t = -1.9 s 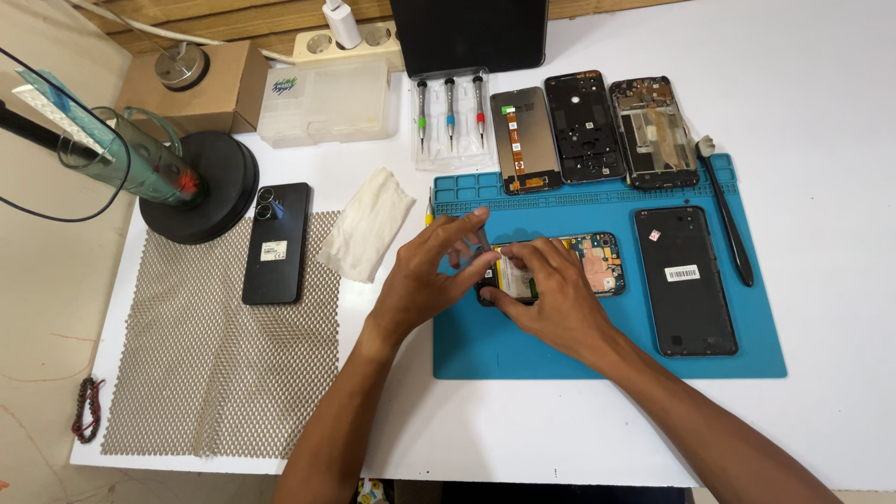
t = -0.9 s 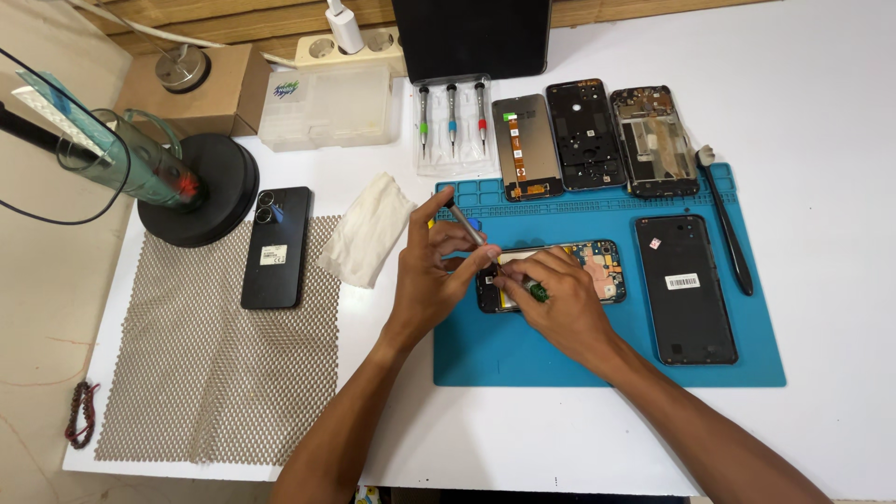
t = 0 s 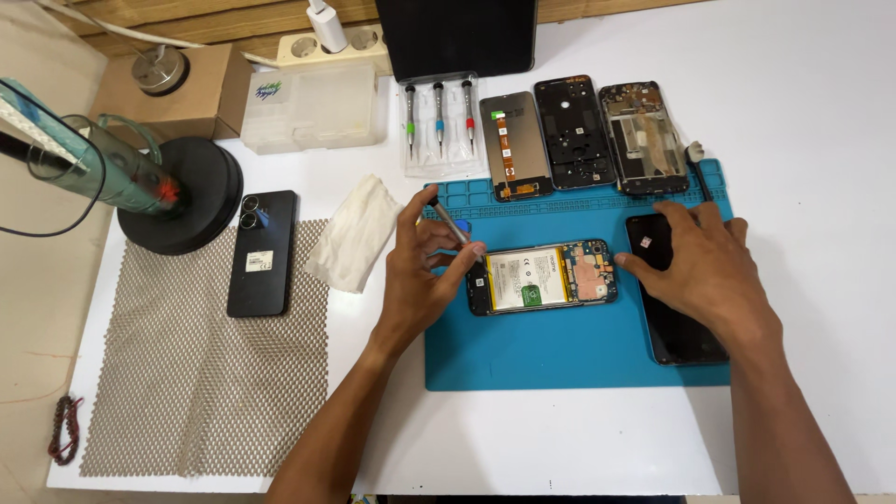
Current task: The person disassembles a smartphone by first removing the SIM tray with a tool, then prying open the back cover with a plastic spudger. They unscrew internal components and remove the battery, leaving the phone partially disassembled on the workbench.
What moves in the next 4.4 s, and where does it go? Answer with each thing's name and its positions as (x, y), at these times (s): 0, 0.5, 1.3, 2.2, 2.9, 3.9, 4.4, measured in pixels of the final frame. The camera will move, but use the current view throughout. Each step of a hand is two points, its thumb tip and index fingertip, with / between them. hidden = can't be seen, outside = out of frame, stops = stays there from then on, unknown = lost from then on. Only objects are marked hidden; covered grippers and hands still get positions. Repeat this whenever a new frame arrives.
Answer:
orange-collared screwdriver: (454, 228) (456, 235) (475, 260) (463, 263) (462, 260) (459, 255) (460, 264)
left hand: (476, 250)/(431, 186) (474, 263)/(449, 194) (475, 286)/(481, 230) (473, 289)/(467, 233) (480, 291)/(465, 235) (477, 280)/(438, 208) (477, 290)/(445, 218)
right hand: (620, 268)/(665, 213) (527, 298)/(531, 258) (502, 320)/(508, 278) (502, 321)/(506, 278) (503, 321)/(506, 278) (482, 315)/(490, 294) (498, 284)/(503, 279)

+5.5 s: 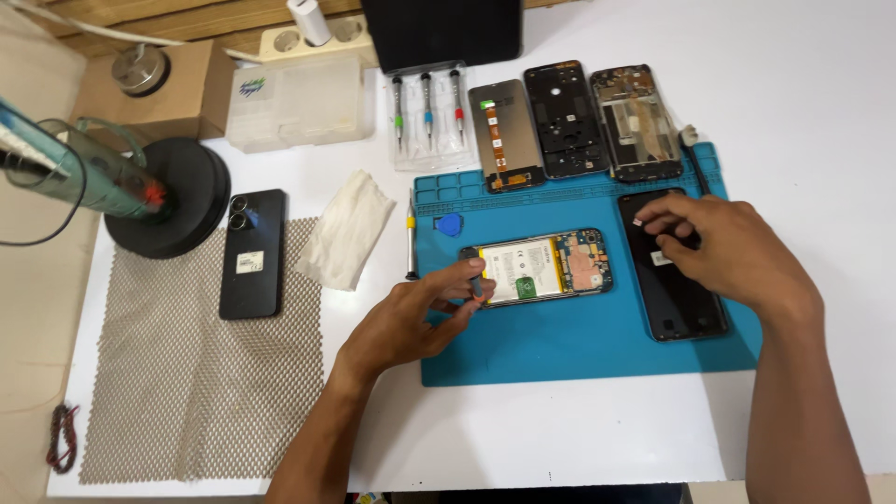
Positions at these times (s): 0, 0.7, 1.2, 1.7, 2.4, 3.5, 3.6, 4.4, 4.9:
orange-collared screwdriver: (476, 284) (479, 281) (466, 282) (470, 285) (470, 289) (467, 275) (456, 267) (444, 248) (442, 249)
left hand: (472, 311)/(474, 259) (474, 314)/(477, 262) (467, 311)/(462, 253) (474, 316)/(468, 266) (469, 311)/(467, 276) (475, 310)/(461, 239) (472, 300)/(443, 225) (468, 276)/(411, 209) (467, 275)/(413, 207)
right hand: (662, 248)/(646, 222) (661, 214)/(647, 198) (514, 312)/(501, 284) (474, 316)/(492, 272) (478, 322)/(494, 272) (489, 331)/(489, 296) (488, 331)/(491, 299) (640, 237)/(641, 241) (634, 233)/(638, 220)

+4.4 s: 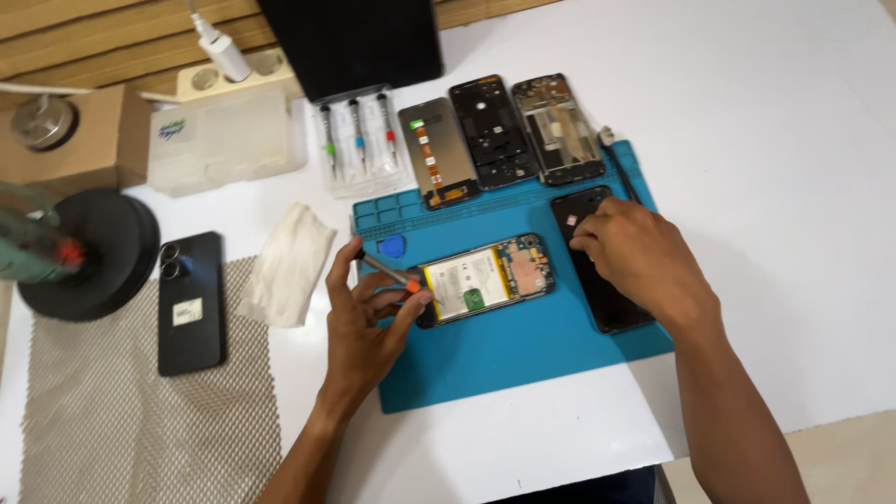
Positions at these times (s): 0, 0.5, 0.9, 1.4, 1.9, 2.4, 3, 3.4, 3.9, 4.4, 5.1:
orange-collared screwdriver: (393, 273) (392, 274) (374, 268) (369, 269) (364, 271) (357, 275) (359, 278) (357, 277) (350, 271) (376, 275) (363, 267)
small black speaker cover: (421, 301) (421, 301) (421, 301) (421, 301) (421, 301) (421, 301) (420, 297) (416, 293) (458, 251) (590, 236) (590, 267)
left hand: (421, 297)/(355, 237) (420, 297)/(357, 236) (403, 291)/(338, 234) (395, 288)/(330, 237) (389, 286)/(325, 240) (384, 285)/(316, 246) (383, 285)/(317, 250) (382, 282)/(314, 252) (372, 279)/(305, 238) (400, 290)/(338, 237) (388, 277)/(317, 232)
right hand: (582, 240)/(583, 244) (576, 238)/(578, 224) (440, 346)/(440, 263) (434, 346)/(438, 266) (429, 343)/(436, 268) (414, 339)/(430, 264) (412, 318)/(421, 272) (414, 310)/(422, 273) (462, 272)/(455, 253) (590, 254)/(592, 235) (434, 303)/(435, 287)

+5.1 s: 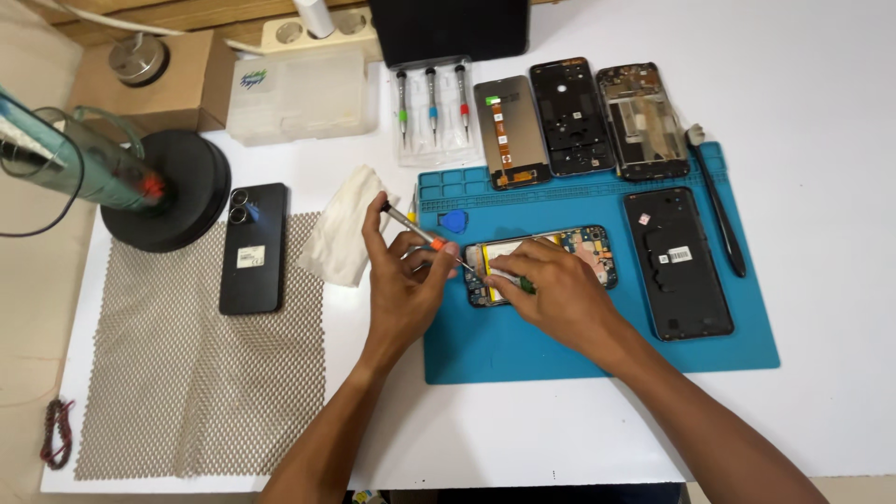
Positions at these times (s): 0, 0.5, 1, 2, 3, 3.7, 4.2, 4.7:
opened smartphone body: (540, 266) (541, 265) (541, 265) (541, 265) (535, 271) (534, 230) (512, 224) (512, 224)
orange-collared screwdriver: (426, 235) (455, 233) (462, 233) (480, 236) (530, 232) hidden hidden hidden
white phone battery with yellow edges: (519, 267) (519, 267) (519, 267) (519, 267) (519, 267) (526, 249) (517, 240) (515, 241)
left hand: (450, 249)/(384, 195) (457, 253)/(393, 196) (460, 254)/(396, 196) (478, 253)/(419, 191) (480, 234)/(502, 213) (520, 242)/(513, 218) (469, 219)/(522, 203) (470, 222)/(534, 207)
right hand: (492, 282)/(494, 266) (580, 245)/(574, 245) (670, 222)/(679, 209) (583, 319)/(581, 212) (564, 327)/(567, 226) (587, 244)/(594, 189) (538, 245)/(543, 207) (536, 245)/(546, 203)

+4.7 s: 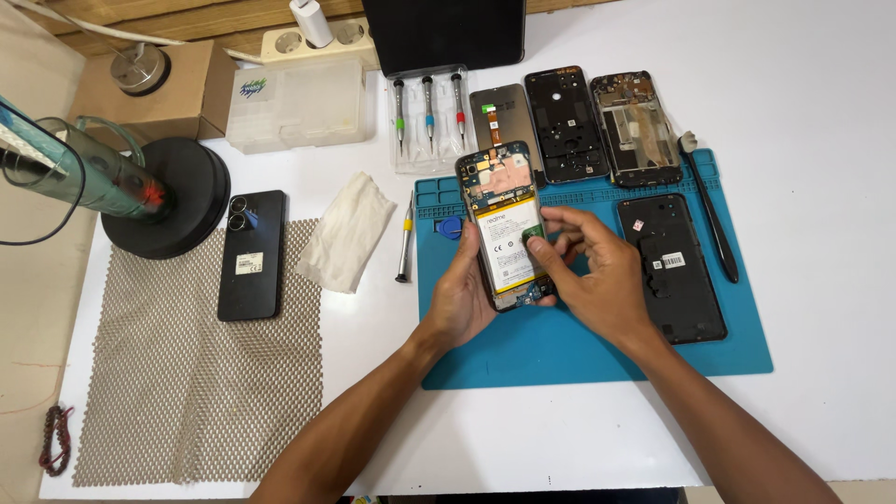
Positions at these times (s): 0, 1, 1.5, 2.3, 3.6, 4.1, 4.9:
opened smartphone body: (507, 227) (525, 235) (521, 237) (386, 188) (425, 195) (438, 197) (500, 234)
blue plastic pry pick: (449, 227) (449, 227) (449, 227) (446, 227) hidden (541, 217) (547, 228)
white phone battery with yellow edges: (511, 244) (527, 256) (523, 256) (393, 203) (433, 214) (448, 216) (508, 253)
left hand: (466, 224)/(529, 210) (488, 232)/(528, 210) (479, 229)/(528, 214) (345, 172)/(376, 146) (380, 189)/(409, 154) (407, 199)/(421, 162) (485, 247)/(477, 201)
right hand: (531, 248)/(541, 206) (548, 238)/(552, 212) (549, 242)/(550, 206) (449, 245)/(458, 219) (464, 289)/(479, 273) (538, 231)/(537, 200) (550, 234)/(552, 218)

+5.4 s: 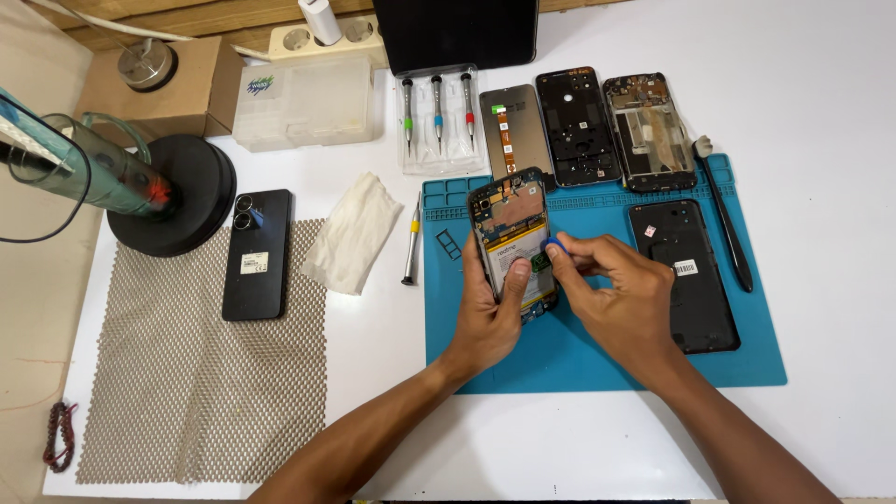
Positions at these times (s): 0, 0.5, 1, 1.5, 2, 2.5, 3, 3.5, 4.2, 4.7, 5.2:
blue plastic pry pick: (553, 245) (568, 246) (561, 245) (550, 243) (557, 246) (564, 243) (560, 258) (594, 228) hidden hidden hidden
white phone battery with yellow edges: (518, 266) (518, 271) (516, 267) (512, 264) (514, 264) (516, 263) (512, 270) (496, 260) (520, 269) (574, 247) (578, 244)
left hand: (525, 267)/(498, 216) (515, 265)/(493, 214) (511, 265)/(486, 212) (514, 263)/(491, 214) (518, 262)/(493, 214) (542, 279)/(496, 215) (561, 292)/(508, 222) (539, 285)/(501, 217) (556, 303)/(507, 219) (513, 273)/(488, 205) (520, 273)/(487, 204)
right hand: (553, 255)/(558, 239) (570, 249)/(564, 236) (566, 253)/(570, 229) (551, 256)/(565, 252) (556, 253)/(563, 247) (567, 249)/(571, 238) (566, 262)/(563, 251) (588, 235)/(593, 227) (557, 276)/(538, 262) (587, 239)/(583, 213) (582, 249)/(574, 214)

